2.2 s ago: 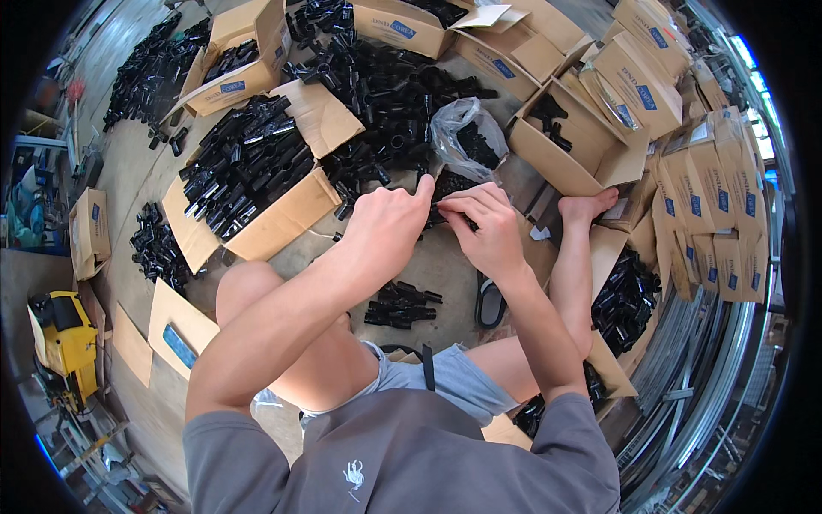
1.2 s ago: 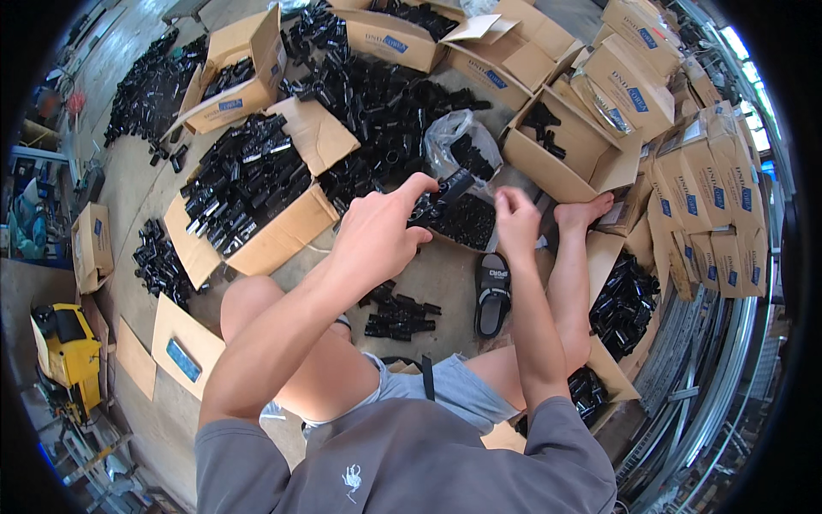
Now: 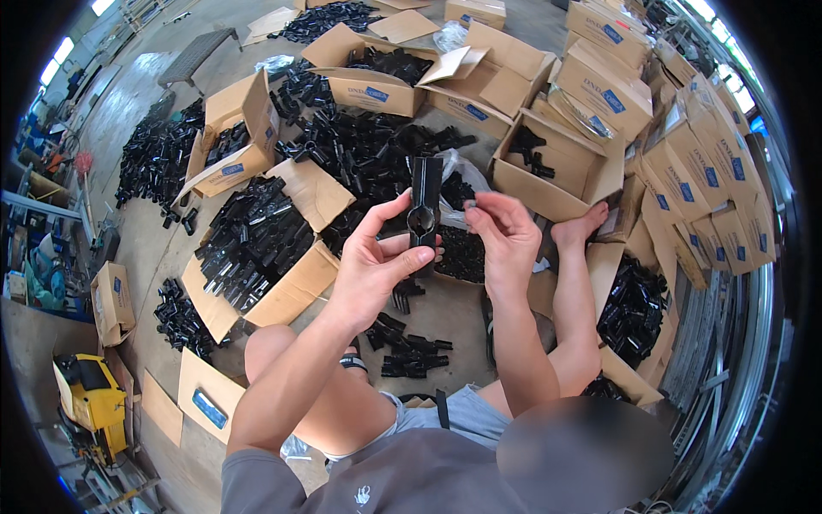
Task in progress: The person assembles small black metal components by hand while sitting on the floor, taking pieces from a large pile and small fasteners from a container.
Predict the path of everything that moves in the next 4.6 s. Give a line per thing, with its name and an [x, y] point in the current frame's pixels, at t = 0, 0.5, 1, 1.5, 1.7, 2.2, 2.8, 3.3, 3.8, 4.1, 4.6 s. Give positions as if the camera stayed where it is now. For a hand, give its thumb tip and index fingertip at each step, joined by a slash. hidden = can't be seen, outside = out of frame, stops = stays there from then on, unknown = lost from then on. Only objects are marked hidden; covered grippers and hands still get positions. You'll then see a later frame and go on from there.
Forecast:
black metal pipe clamp joint: [424, 216] [437, 222] [440, 221] [445, 224] [447, 229] [458, 238] [423, 219] [418, 221] [411, 222] [418, 215] [423, 244]
left hand: [431, 252]/[412, 195] [440, 260]/[423, 199] [441, 261]/[426, 201] [442, 266]/[431, 204] [444, 274]/[435, 211] [453, 279]/[444, 217] [429, 258]/[411, 204] [428, 257]/[406, 207] [422, 257]/[400, 208] [420, 256]/[403, 200] [404, 278]/[393, 202]
right hand: [470, 212]/[475, 201] [453, 209]/[462, 196] [462, 209]/[467, 200] [468, 212]/[468, 212] [465, 218]/[471, 225] [484, 215]/[475, 241] [487, 232]/[475, 250] [442, 298]/[443, 306] [444, 305]/[449, 307] [460, 255]/[461, 253] [461, 235]/[461, 226]

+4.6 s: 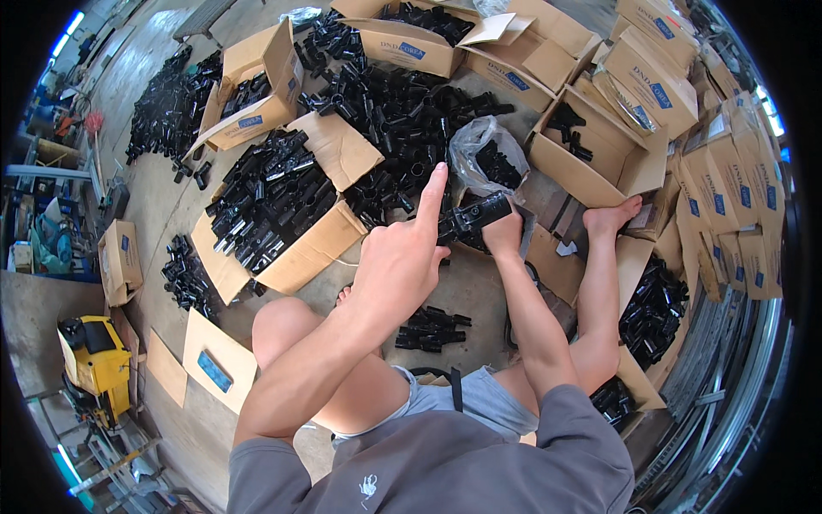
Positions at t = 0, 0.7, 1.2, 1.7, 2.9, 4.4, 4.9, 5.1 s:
black metal pipe clamp joint: [465, 220] [466, 236] [466, 233] [462, 230] [459, 158] [470, 170] [480, 174] [479, 174]
left hand: [438, 255]/[435, 169] [444, 264]/[449, 191] [441, 263]/[449, 204] [450, 258]/[448, 221] [461, 197]/[447, 190] [477, 218]/[452, 207] [482, 224]/[458, 210] [481, 225]/[456, 211]
right hand: [494, 208]/[494, 198] [467, 247]/[466, 241] [467, 256]/[466, 250] [478, 244]/[479, 234] [471, 247]/[481, 242] [494, 214]/[501, 199] stops

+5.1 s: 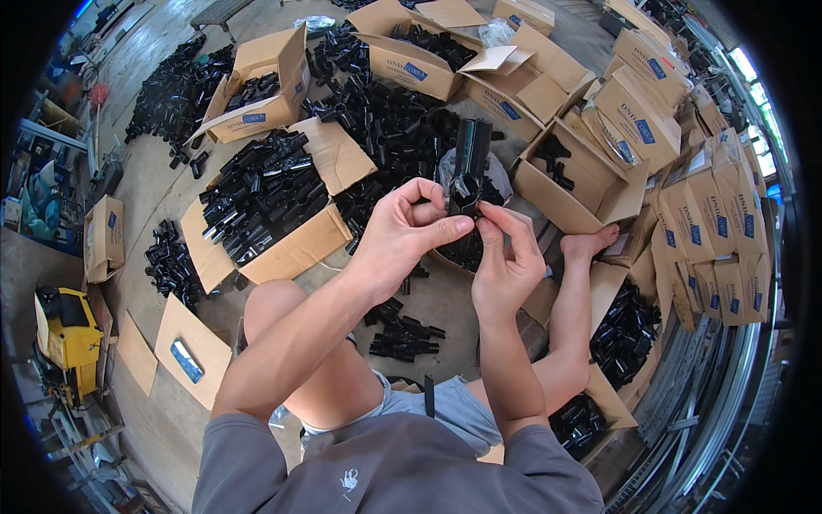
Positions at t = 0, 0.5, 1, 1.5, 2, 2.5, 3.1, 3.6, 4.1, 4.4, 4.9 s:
black metal pipe clamp joint: [466, 180] [473, 186] [475, 195] [297, 165] hidden hidden hidden hidden hidden hidden hidden
black metal T-shaped clamp joint: hidden hidden hidden hidden [423, 285] [416, 290] [480, 265] [480, 256] [487, 249] [482, 241] [463, 230]
left hand: [465, 223]/[444, 210] [468, 228]/[446, 213] [471, 231]/[446, 216] [290, 186]/[282, 166] [255, 183]/[255, 182] [371, 213]/[373, 192] [476, 286]/[481, 276] [463, 259]/[477, 238] [478, 259]/[487, 242] [478, 279]/[485, 254] [468, 259]/[470, 243]
right hand: [481, 219]/[486, 209] [481, 208]/[482, 216] [490, 204]/[479, 220] [484, 248]/[469, 276] [427, 288]/[433, 278] [425, 295]/[430, 288] [501, 276]/[509, 262] [513, 270]/[516, 260] [518, 256]/[518, 246] [524, 249]/[524, 240] [514, 229]/[515, 219]

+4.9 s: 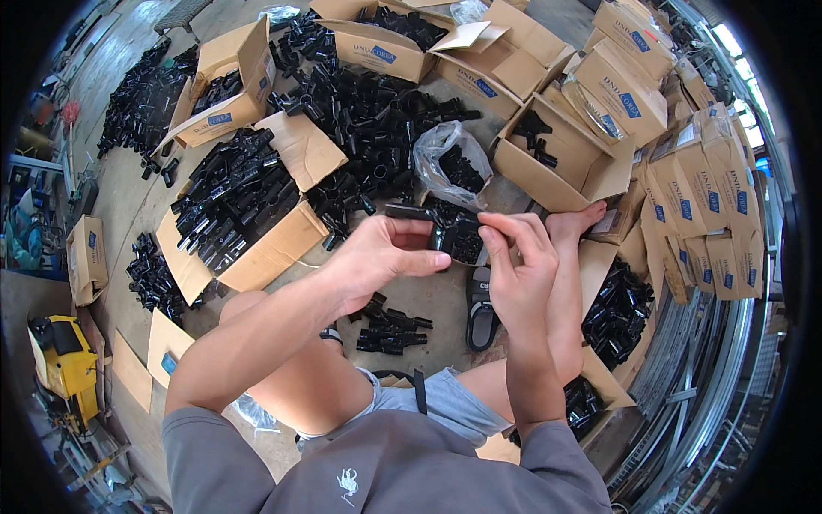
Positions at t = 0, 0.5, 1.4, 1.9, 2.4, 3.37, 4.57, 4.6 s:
black metal T-shaped clamp joint: [439, 225] [403, 173] [408, 206] [415, 229] [417, 228] [427, 173] [413, 143] [413, 144]
left hand: [447, 258]/[449, 237] [412, 201]/[395, 177] [395, 238]/[388, 184] [409, 244]/[400, 196] [411, 242]/[401, 200] [408, 195]/[412, 172] [407, 172]/[401, 141] [407, 173]/[401, 142]
right hand: [496, 221]/[496, 210] [432, 231]/[429, 226] [456, 215]/[460, 206] [427, 226]/[425, 220] [431, 230]/[427, 221] [456, 251]/[458, 245] [431, 162]/[436, 145] [431, 162]/[437, 145]

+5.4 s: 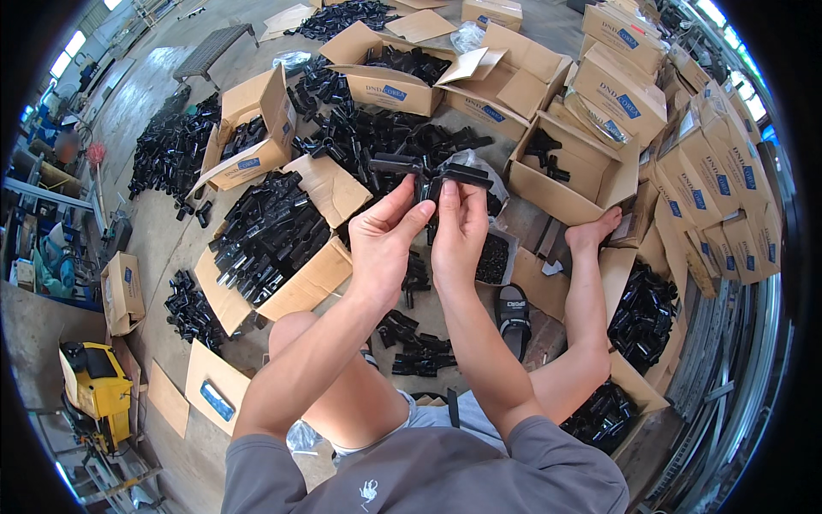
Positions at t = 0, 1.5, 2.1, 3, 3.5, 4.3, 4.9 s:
black metal T-shaped clamp joint: [429, 177] [428, 181] [410, 170] [427, 208] [459, 242] [443, 213] [438, 208]
black metal clamp half: hidden hidden [393, 327] [453, 298] [475, 272] hidden hidden
left hand: [430, 207]/[417, 178] [429, 209]/[415, 178] [416, 194]/[407, 156] [445, 230]/[451, 201] [463, 272]/[470, 234] [449, 238]/[448, 205] [442, 230]/[439, 203]
right hand: [450, 184]/[448, 172] [451, 194]/[452, 182] [401, 331]/[409, 321] [451, 303]/[461, 289] [468, 278]/[478, 247] [478, 256]/[483, 251] [449, 252]/[451, 249]

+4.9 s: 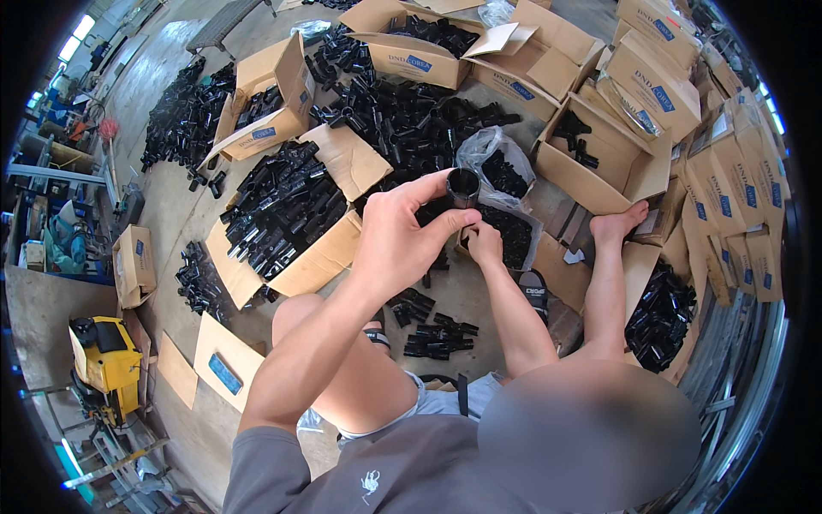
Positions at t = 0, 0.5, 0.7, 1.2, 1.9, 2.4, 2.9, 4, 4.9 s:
black metal T-shaped clamp joint: [462, 190] [463, 196] [467, 204] [469, 211] [485, 216] [489, 226] [488, 226] [477, 235] [474, 233]
small black bolt: hidden [499, 222] [519, 219] [497, 219] hidden hidden hidden hidden hidden
left hand: [467, 215]/[464, 185] [467, 224]/[467, 190] [474, 232]/[475, 194] [478, 242]/[484, 197] [488, 246]/[481, 207] [487, 252]/[485, 214] [467, 247]/[470, 212] [471, 210]/[491, 219] [465, 208]/[484, 218]
right hand: [470, 232]/[471, 228] [509, 226]/[506, 209] [523, 223]/[532, 202] [495, 232]/[505, 223] [498, 235]/[499, 225] [500, 240]/[497, 226] [476, 233]/[476, 240] [497, 239]/[503, 240] [488, 258]/[491, 252]

